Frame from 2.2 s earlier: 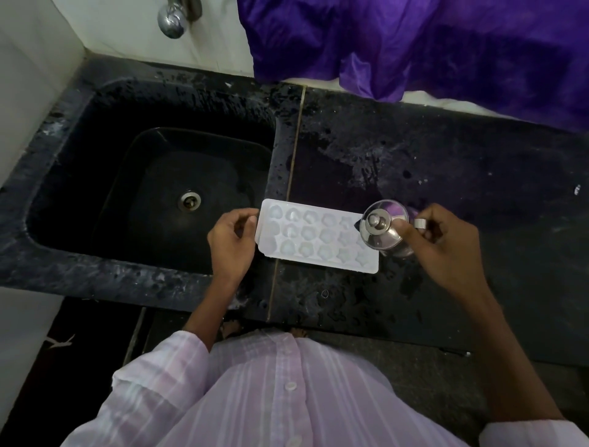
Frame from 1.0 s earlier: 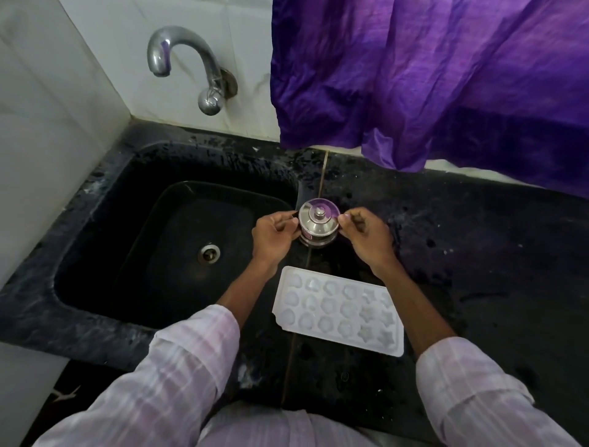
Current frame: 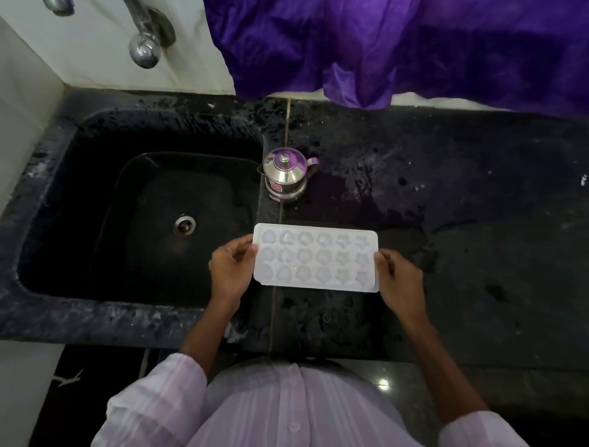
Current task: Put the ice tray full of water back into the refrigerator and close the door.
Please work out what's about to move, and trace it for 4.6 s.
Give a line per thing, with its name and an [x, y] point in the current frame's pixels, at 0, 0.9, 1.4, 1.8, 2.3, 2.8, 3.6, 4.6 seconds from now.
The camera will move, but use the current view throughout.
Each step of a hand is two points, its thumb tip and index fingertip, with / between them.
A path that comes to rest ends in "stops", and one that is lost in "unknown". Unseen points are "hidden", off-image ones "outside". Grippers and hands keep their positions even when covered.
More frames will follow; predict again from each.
white plastic ice tray: [316, 257] [366, 305] [389, 432] outside outside hidden hidden hidden
left hand: [254, 246]/[254, 236] [308, 260]/[309, 248] [362, 342]/[370, 331] outside outside outside unknown
right hand: [380, 254]/[376, 254] [441, 340]/[433, 335] outside outside outside outside unknown

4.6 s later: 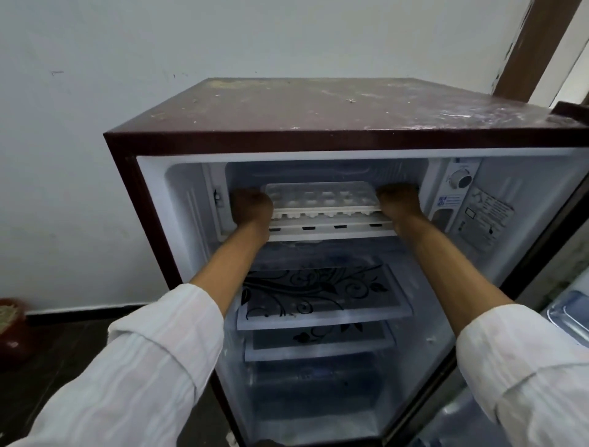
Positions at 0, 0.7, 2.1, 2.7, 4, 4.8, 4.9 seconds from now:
white plastic ice tray: [322, 200] [319, 193] [312, 193] stops
maroon refrigerator door: [557, 318] [557, 318] [557, 318] [557, 318] outside [424, 383] [407, 377]
left hand: [254, 195]/[265, 196] [262, 184]/[267, 196] outside unknown
right hand: [383, 191]/[379, 198] [378, 189]/[371, 196] outside unknown

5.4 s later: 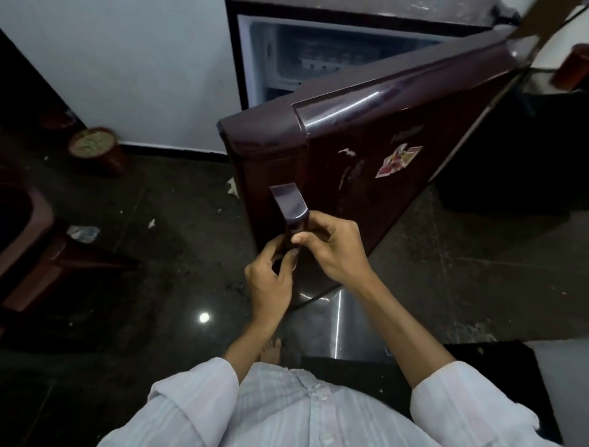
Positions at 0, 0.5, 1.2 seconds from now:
maroon refrigerator door: [354, 166] [349, 131] [350, 118]
left hand: [293, 251]/[291, 234] [251, 173]/[249, 161] [247, 142]/[247, 130]
right hand: [296, 235]/[292, 221] [248, 153]/[252, 138] [245, 120]/[249, 109]

